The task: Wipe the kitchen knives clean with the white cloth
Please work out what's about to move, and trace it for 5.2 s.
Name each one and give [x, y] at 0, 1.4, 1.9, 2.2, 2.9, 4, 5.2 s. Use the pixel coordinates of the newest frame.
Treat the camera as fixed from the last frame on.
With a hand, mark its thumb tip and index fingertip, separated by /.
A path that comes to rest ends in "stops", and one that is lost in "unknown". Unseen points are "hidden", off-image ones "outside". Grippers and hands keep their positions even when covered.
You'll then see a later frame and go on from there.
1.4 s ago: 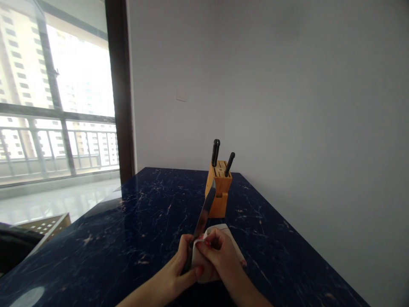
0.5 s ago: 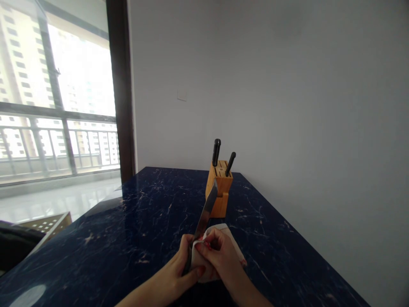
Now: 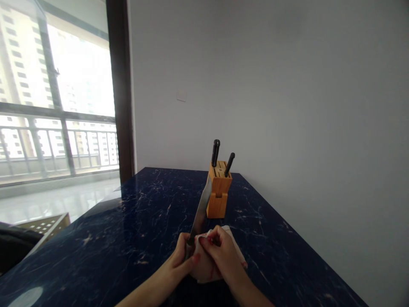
black-handled chef's knife: [199, 219] [207, 230] [204, 229] [203, 228] [202, 226] [204, 235] [203, 232]
white cloth with red pattern: [215, 254] [210, 256] [207, 256] [207, 257] [207, 256] [209, 256] [212, 253]
left hand: [199, 251]/[200, 241] [198, 251]/[191, 257] [195, 243]/[190, 255] [193, 241]/[190, 253] stops
right hand: [201, 238]/[209, 241] [216, 235]/[215, 231] [210, 238]/[209, 224] [207, 244]/[207, 226] [212, 233]/[206, 230] [215, 236]/[207, 237] [221, 230]/[212, 228]

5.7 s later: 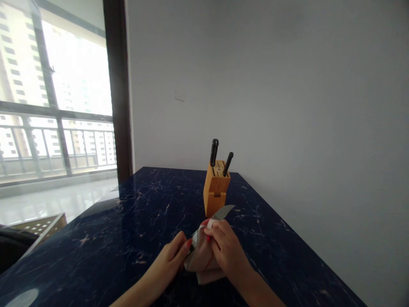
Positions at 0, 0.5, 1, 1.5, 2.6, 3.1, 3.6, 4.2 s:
black-handled chef's knife: [201, 232] [202, 232] [202, 232] [202, 232] [201, 226] [204, 233] [203, 230] [197, 221]
white cloth with red pattern: [206, 254] [216, 248] [221, 246] [220, 247] [215, 249] [213, 255] [214, 256] [205, 259]
left hand: [191, 241]/[187, 255] [192, 242]/[188, 255] [193, 243]/[187, 255] [191, 241]/[187, 253] [191, 237]/[188, 249] [195, 255]/[192, 259] [195, 251]/[190, 256] [192, 245]/[189, 246]
right hand: [212, 234]/[203, 233] [227, 223]/[220, 219] [237, 214]/[233, 210] [235, 217]/[230, 213] [227, 224]/[220, 220] [210, 241]/[202, 242] [209, 247]/[198, 247] [203, 245]/[192, 236]

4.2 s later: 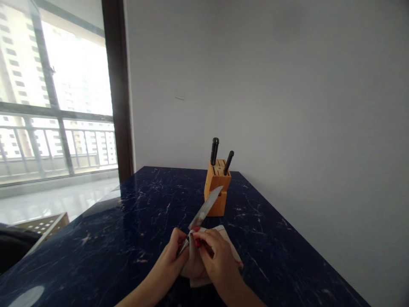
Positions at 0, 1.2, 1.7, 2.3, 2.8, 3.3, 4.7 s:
right hand: [203, 244]/[192, 235] [203, 245]/[190, 239] [203, 247]/[190, 239] [205, 247]/[191, 240] stops

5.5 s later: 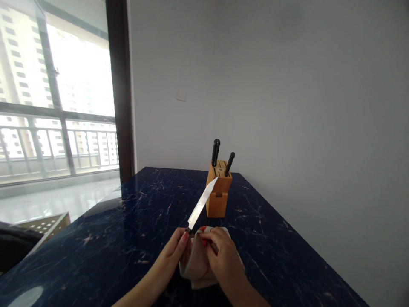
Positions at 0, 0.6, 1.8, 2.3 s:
black-handled chef's knife: [195, 214] [185, 210] [154, 224] [164, 239]
left hand: [189, 234]/[192, 241] [183, 228]/[193, 230] [170, 217]/[163, 238] [190, 237]/[191, 241]
right hand: [210, 243]/[198, 238] [195, 248]/[196, 243] [203, 241]/[205, 231] [209, 240]/[201, 239]

